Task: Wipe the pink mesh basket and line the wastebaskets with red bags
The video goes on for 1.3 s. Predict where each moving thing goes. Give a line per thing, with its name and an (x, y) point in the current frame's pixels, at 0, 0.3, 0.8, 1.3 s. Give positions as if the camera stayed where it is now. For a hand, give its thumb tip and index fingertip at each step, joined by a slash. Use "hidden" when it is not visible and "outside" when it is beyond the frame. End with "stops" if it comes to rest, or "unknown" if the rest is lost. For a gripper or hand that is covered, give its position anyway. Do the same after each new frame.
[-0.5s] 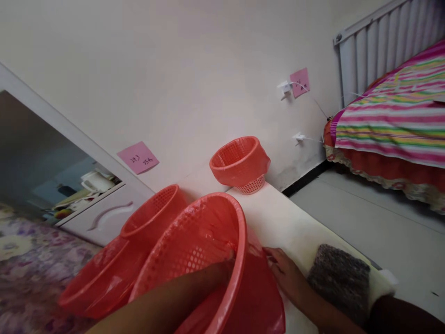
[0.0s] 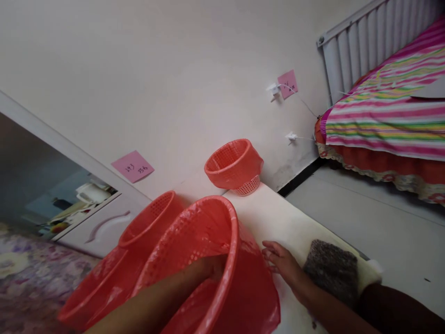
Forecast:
large red wastebasket lined with a red bag: (209, 274) (209, 277) (207, 280) (199, 279)
right hand: (263, 251)/(261, 244) (264, 247)/(262, 243) (267, 259)/(266, 247) (260, 251)/(258, 256)

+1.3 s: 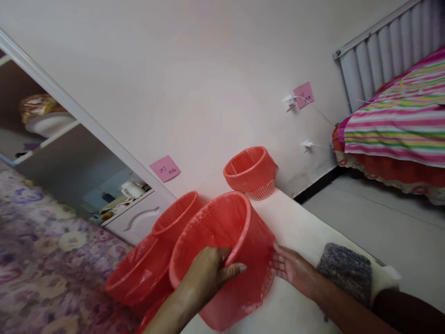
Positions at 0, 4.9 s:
large red wastebasket lined with a red bag: (224, 258) (229, 278)
right hand: (275, 244)/(273, 250) (278, 266)/(280, 268)

